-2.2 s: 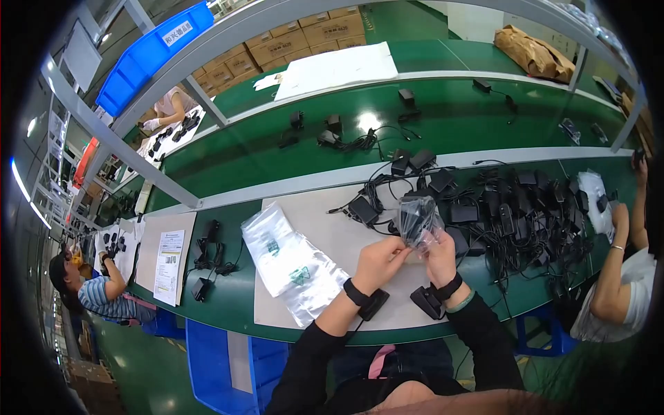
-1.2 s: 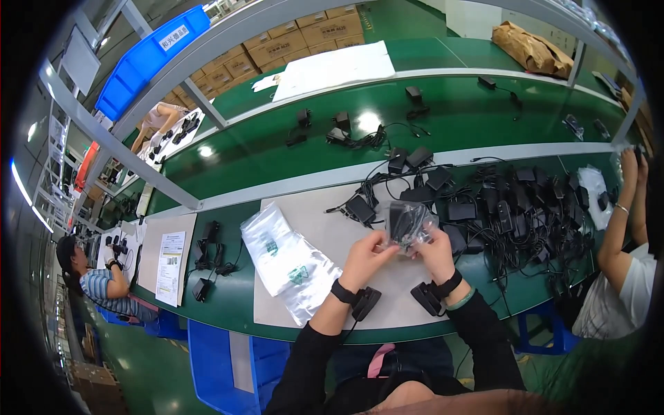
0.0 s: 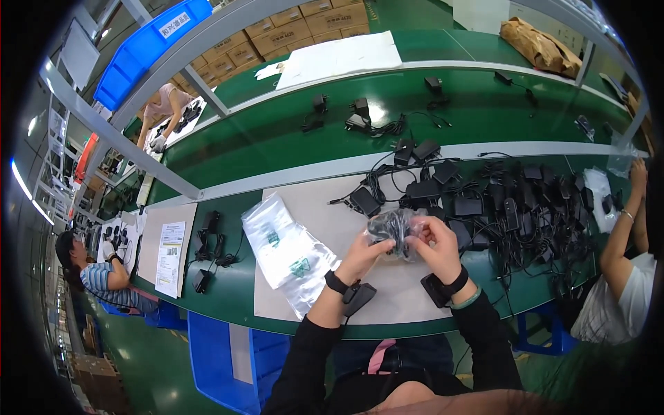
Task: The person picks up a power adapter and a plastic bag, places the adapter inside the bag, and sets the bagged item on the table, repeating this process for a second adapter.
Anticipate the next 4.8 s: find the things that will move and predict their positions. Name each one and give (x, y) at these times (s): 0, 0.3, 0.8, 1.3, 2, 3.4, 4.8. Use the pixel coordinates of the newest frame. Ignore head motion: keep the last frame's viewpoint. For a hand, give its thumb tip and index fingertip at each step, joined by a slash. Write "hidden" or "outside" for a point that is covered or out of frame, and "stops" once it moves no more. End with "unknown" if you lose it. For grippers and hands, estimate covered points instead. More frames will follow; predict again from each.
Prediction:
black power adapter with cable: (390, 228) (379, 231) (390, 239) (388, 249) (388, 237) hidden (521, 118)
clear plastic bag: (395, 230) (386, 227) (396, 232) (403, 234) (405, 227) hidden (522, 117)
black power adapter with cable: (434, 85) (434, 85) (434, 85) (434, 85) (434, 85) (434, 85) (458, 163)
left hand: (394, 243)/(393, 222) (393, 237)/(386, 217) (381, 239)/(390, 220) (382, 247)/(390, 223) (392, 243)/(396, 222) (349, 234)/(355, 234) (410, 232)/(420, 220)
right hand: (413, 243)/(410, 229) (407, 241)/(404, 226) (425, 230)/(421, 239) (442, 224)/(443, 223) (448, 211)/(451, 207) (478, 92)/(483, 78) (462, 173)/(455, 155)

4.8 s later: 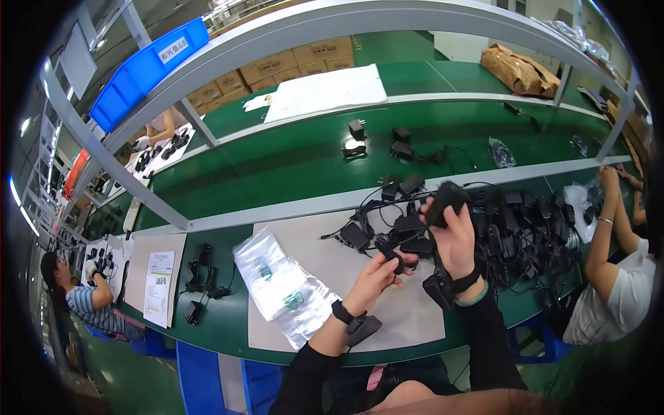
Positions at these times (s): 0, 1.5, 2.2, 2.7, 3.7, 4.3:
black power adapter with cable: (446, 203) (414, 237) (402, 235) (397, 250) (399, 251) (406, 256)
clear plastic bag: hidden hidden hidden hidden (300, 301) (358, 247)
left hand: (398, 265)/(407, 253) (392, 278)/(398, 258) (390, 270)/(389, 260) (381, 263)/(380, 256) (316, 328)/(313, 318) (343, 244)/(344, 236)
right hand: (447, 208)/(441, 191) (408, 249)/(410, 223) (402, 253)/(400, 228) (391, 270)/(396, 234) (396, 254)/(396, 239) (405, 276)/(396, 240)

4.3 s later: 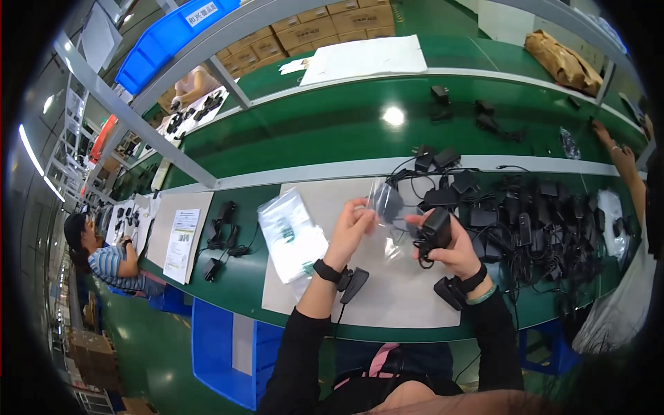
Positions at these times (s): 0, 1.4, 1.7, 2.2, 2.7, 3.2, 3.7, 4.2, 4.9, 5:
black power adapter with cable: (434, 230) (436, 223) (437, 223) (414, 245) (416, 244) (415, 235) (417, 233) (410, 222) (398, 232) (399, 232)
clear plastic bag: (386, 216) (403, 237) (394, 232) (396, 231) (396, 233) (396, 217) (397, 219) (389, 208) (396, 222) (396, 222)
left hand: (371, 211)/(373, 204) (389, 235)/(384, 234) (379, 228)/(375, 225) (382, 233)/(383, 231) (383, 243)/(382, 241) (384, 239)/(383, 237) (395, 244)/(396, 240) (399, 242)/(399, 234) (403, 243)/(398, 222) (404, 243)/(398, 221)
right hand: (430, 252)/(425, 213) (424, 242)/(433, 209) (427, 240)/(438, 204) (409, 266)/(405, 234) (417, 265)/(406, 234) (408, 252)/(417, 212) (408, 247)/(421, 212) (415, 246)/(419, 210) (411, 253)/(417, 216) (411, 253)/(417, 216)

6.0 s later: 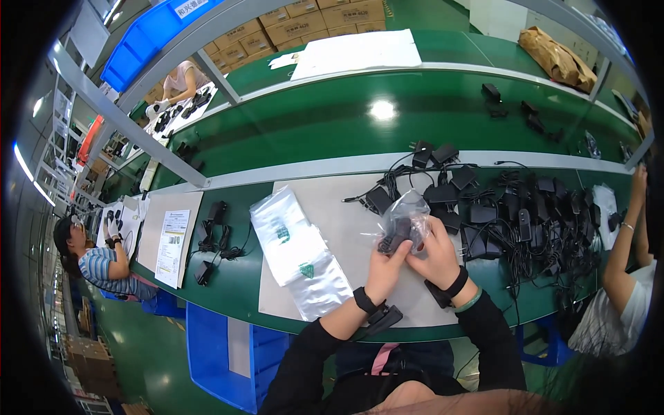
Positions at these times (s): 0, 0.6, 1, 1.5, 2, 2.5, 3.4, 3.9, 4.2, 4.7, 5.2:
black power adapter with cable: (400, 233) (400, 227) (411, 219) (419, 215) (426, 207) (425, 208) (398, 229) (396, 225) (402, 223) (412, 221) (395, 235)
clear plastic bag: (402, 220) (400, 217) (411, 212) (418, 213) (427, 203) (424, 205) (399, 225) (397, 226) (403, 227) (409, 224) (399, 239)
left hand: (407, 241)/(402, 227) (405, 240)/(400, 228) (401, 242)/(398, 227) (408, 247)/(401, 243) (415, 246)/(409, 228) (408, 249)/(411, 244) (390, 238)/(391, 227) (394, 249)/(393, 241) (405, 252)/(402, 246) (396, 248)/(397, 240) (391, 245)/(388, 235)
right hand: (405, 253)/(413, 222) (411, 247)/(419, 218) (417, 242)/(427, 211) (421, 236)/(429, 206) (430, 224)/(423, 214) (428, 226)/(424, 212) (409, 256)/(407, 217) (411, 253)/(409, 220) (417, 244)/(418, 212) (423, 230)/(418, 211) (414, 250)/(412, 227)

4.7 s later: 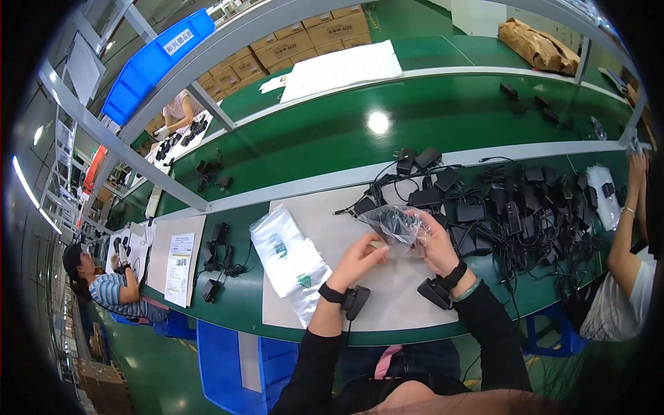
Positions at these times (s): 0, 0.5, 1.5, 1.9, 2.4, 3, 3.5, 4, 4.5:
black power adapter with cable: (398, 226) (384, 241) (390, 235) (400, 222) (399, 224) (409, 221) (398, 231) (407, 219) (379, 246)
clear plastic bag: (396, 229) (388, 244) (392, 236) (401, 224) (400, 227) (410, 225) (400, 233) (409, 224) (394, 248)
left hand: (387, 254)/(388, 246) (381, 251)/(378, 242) (375, 245)/(374, 234) (387, 250)/(381, 243) (385, 248)/(383, 246) (380, 243)/(384, 239) (378, 247)/(384, 241) (382, 247)/(384, 242) (393, 254)/(391, 224)
right hand: (410, 234)/(404, 216) (403, 253)/(398, 232) (400, 244)/(400, 228) (402, 237)/(406, 222) (409, 231)/(403, 222) (412, 231)/(406, 221) (401, 244)/(400, 233) (405, 235)/(409, 224) (390, 256)/(390, 236)

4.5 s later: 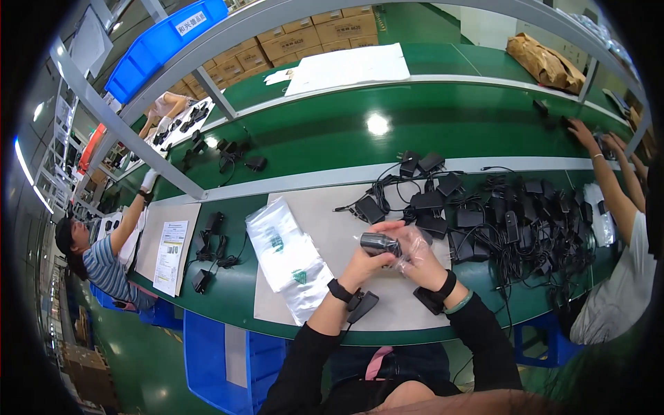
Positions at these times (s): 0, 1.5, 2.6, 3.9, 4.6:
black power adapter with cable: (380, 245) (368, 236) (367, 237) (374, 242) (377, 241)
clear plastic bag: (394, 248) (384, 237) (390, 236) (403, 231) (378, 243)
left hand: (394, 254)/(393, 224) (383, 240)/(385, 232) (377, 240)/(379, 228) (382, 248)/(383, 234) (364, 237)/(365, 213)
right hand: (390, 256)/(391, 236) (402, 246)/(402, 240) (419, 235)/(412, 236) (442, 215)/(442, 210) (382, 255)/(383, 231)

